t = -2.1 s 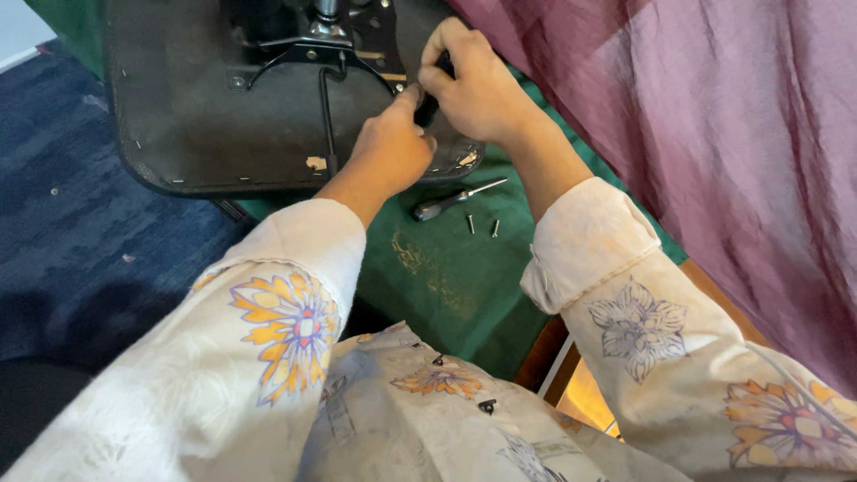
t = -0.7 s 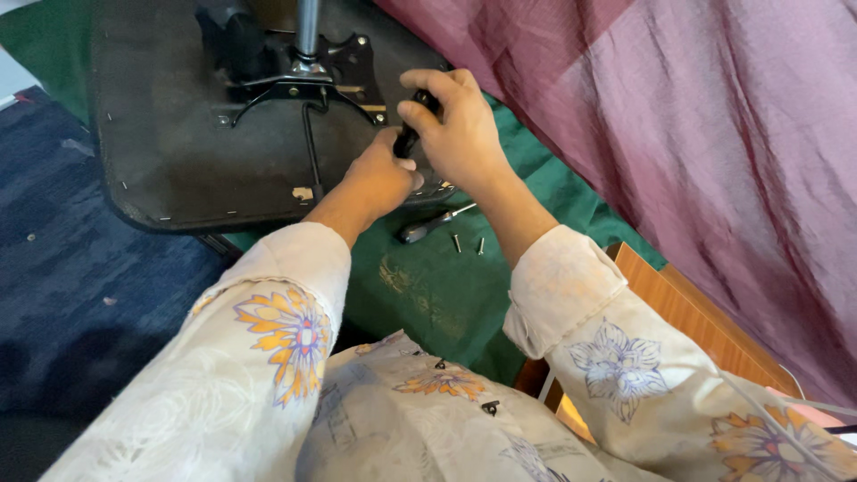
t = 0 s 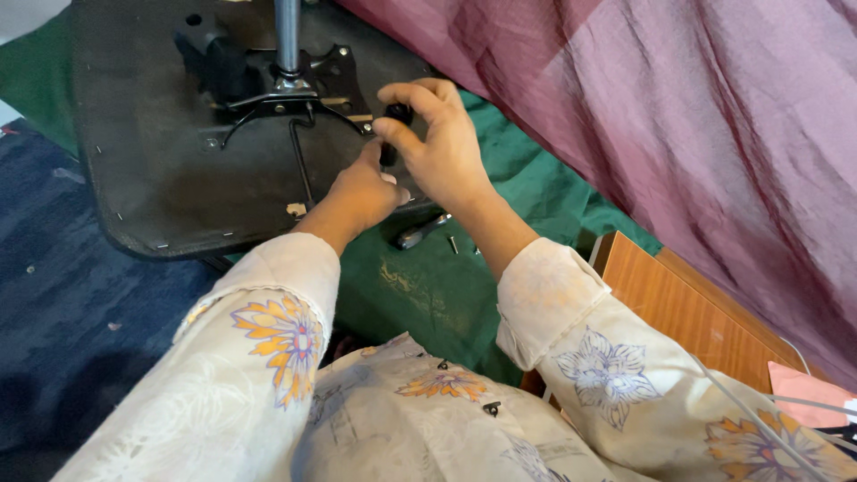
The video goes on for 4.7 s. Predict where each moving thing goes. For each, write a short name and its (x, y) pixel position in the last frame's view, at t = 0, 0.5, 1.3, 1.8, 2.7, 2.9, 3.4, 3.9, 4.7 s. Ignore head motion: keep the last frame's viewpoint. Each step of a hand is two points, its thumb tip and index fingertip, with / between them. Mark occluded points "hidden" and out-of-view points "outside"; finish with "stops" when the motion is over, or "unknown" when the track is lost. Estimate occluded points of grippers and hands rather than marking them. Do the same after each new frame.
left hand: (404, 197)/(377, 137) (403, 202)/(379, 132) (398, 202)/(377, 144) (382, 203)/(370, 147) (404, 207)/(377, 141) (405, 202)/(378, 132) (392, 198)/(379, 137) (398, 177)/(389, 133) (404, 156)/(388, 131)
right hand: (386, 123)/(387, 92) (397, 115)/(397, 94) (406, 111)/(401, 82) (402, 116)/(395, 90) (404, 113)/(408, 83) (403, 111)/(397, 87) (409, 108)/(402, 76) (405, 108)/(400, 79) (401, 112)/(392, 87)

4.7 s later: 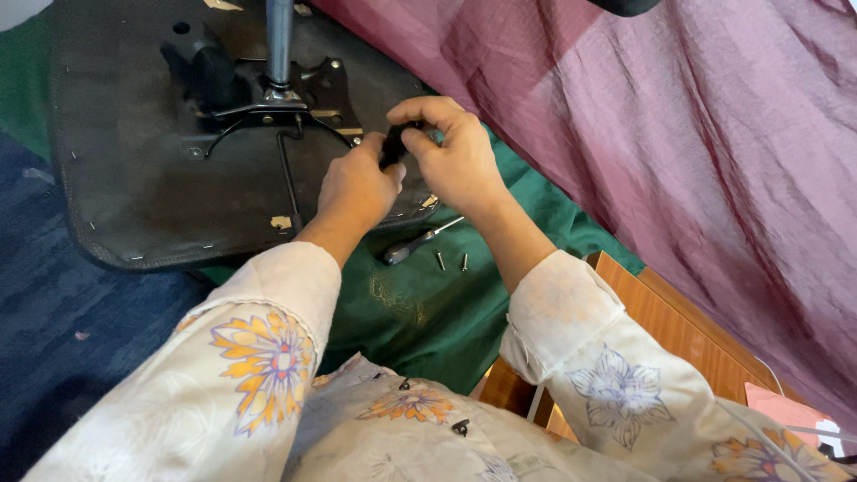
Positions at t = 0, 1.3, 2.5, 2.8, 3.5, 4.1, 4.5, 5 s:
left hand: (403, 172)/(388, 147) (396, 182)/(380, 159) (399, 182)/(391, 151) (402, 186)/(386, 167) (397, 185)/(387, 151) (398, 185)/(389, 157) stops
right hand: (403, 130)/(394, 106) (404, 153)/(383, 135) (406, 148)/(398, 120) (399, 149)/(403, 125) (414, 153)/(394, 139) (399, 139)/(403, 115) (412, 145)/(413, 115) (394, 144)/(407, 110)

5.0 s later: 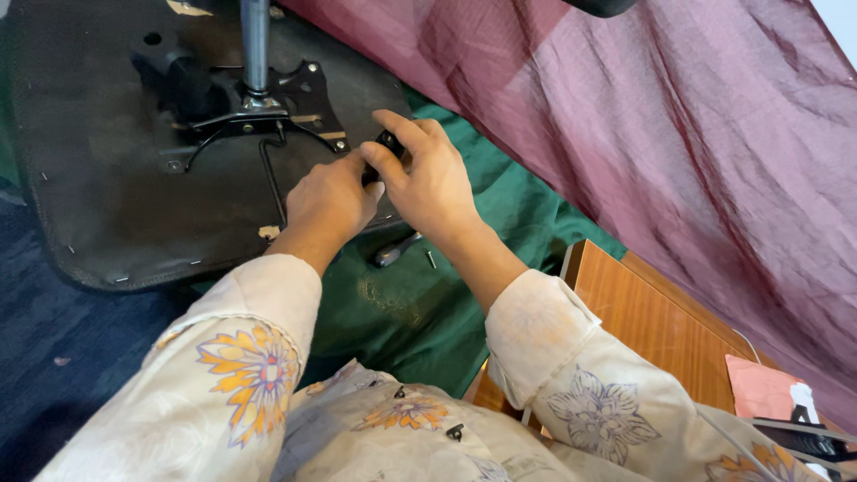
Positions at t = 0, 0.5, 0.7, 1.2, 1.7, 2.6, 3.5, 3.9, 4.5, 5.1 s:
left hand: (378, 189)/(369, 163) (387, 188)/(369, 164) (386, 192)/(370, 166) (361, 219)/(356, 185) (388, 197)/(377, 172) (387, 193)/(375, 173) (389, 194)/(376, 166) (386, 192)/(366, 182) (385, 193)/(368, 170) (393, 187)/(378, 175)
right hand: (369, 149)/(381, 114) (384, 150)/(384, 115) (376, 156)/(392, 143) (393, 178)/(381, 171) (377, 158)/(396, 154) (389, 174)/(377, 161) (378, 158)/(396, 156) (368, 159)/(386, 141) (373, 152)/(392, 144) (374, 153)/(397, 150)

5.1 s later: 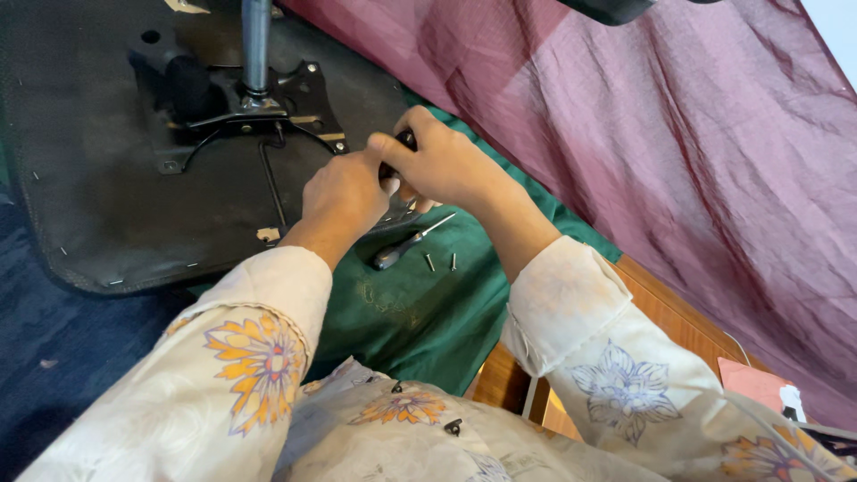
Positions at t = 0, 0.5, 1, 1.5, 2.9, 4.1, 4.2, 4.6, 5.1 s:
left hand: (394, 183)/(378, 171) (395, 195)/(384, 168) (401, 187)/(393, 158) (396, 182)/(378, 163) (382, 180)/(372, 148) (394, 183)/(386, 147) (392, 187)/(382, 161) stops
right hand: (377, 147)/(399, 145) (400, 175)/(387, 159) (394, 149)/(405, 143) (371, 145)/(395, 135) (376, 141)/(386, 137) (378, 161)/(388, 151) (383, 171)/(375, 153) (383, 156)/(401, 152) (378, 143)/(401, 148)

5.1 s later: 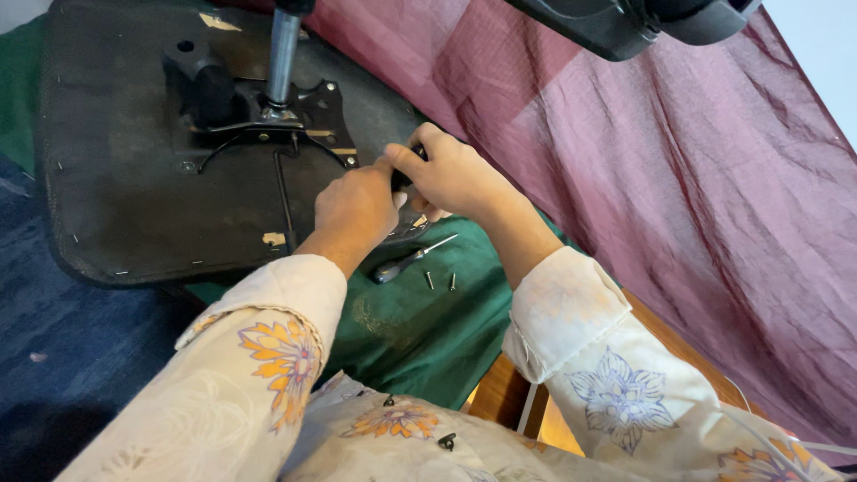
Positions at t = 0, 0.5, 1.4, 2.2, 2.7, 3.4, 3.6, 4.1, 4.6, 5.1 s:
right hand: (392, 157)/(413, 163) (391, 164)/(406, 153) (402, 163)/(409, 163) (405, 177)/(402, 164) (403, 176)/(405, 165) (401, 186)/(388, 170) (403, 160)/(420, 154) (401, 170)/(405, 157) (404, 174)/(403, 160) (409, 174)/(406, 156)

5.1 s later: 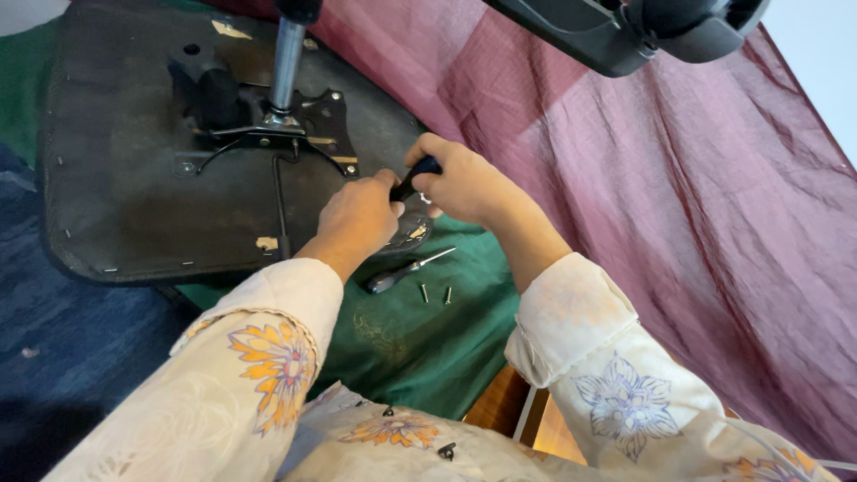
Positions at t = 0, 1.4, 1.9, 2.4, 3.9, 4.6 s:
left hand: (399, 209)/(391, 191) (395, 211)/(386, 182) (396, 209)/(389, 182) (404, 205)/(395, 183) (349, 253)/(350, 245) (393, 206)/(377, 181)
right hand: (414, 181)/(411, 163) (396, 166)/(412, 154) (395, 170)/(407, 149) (412, 182)/(405, 165) (404, 179)/(400, 159) (387, 158)/(401, 145)

